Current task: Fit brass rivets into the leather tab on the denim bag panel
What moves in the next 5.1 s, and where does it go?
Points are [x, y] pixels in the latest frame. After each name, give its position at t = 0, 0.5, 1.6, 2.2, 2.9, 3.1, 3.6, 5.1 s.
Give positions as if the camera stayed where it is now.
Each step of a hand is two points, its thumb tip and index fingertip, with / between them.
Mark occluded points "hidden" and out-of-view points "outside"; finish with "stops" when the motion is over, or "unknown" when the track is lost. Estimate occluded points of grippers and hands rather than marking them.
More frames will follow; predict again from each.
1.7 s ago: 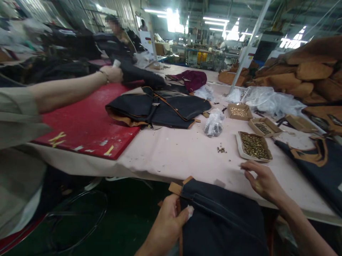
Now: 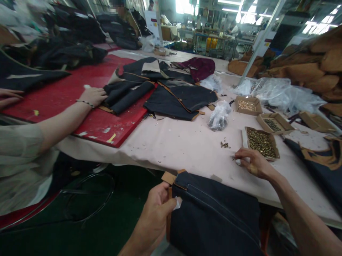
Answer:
dark denim bag panel with leather tab: [213, 215] [218, 226] [218, 255] outside [219, 254] [220, 242] [211, 239] outside
small brass rivet: hidden hidden hidden hidden [192, 202] [189, 201] [182, 201] hidden
left hand: [184, 199]/[184, 182] [185, 200]/[186, 182] [184, 221]/[186, 200] [190, 220]/[189, 215] [190, 213]/[189, 219] [188, 209]/[185, 214] [181, 208]/[178, 215] [189, 236]/[190, 241]
right hand: [242, 162]/[235, 160] [239, 164]/[242, 167] unknown

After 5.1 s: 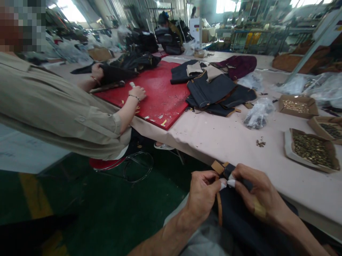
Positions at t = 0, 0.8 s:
dark denim bag panel with leather tab: [251, 220] [260, 237]
left hand: [228, 181]/[227, 186] [236, 192]/[231, 194]
right hand: [235, 182]/[235, 187] [246, 188]/[246, 192]

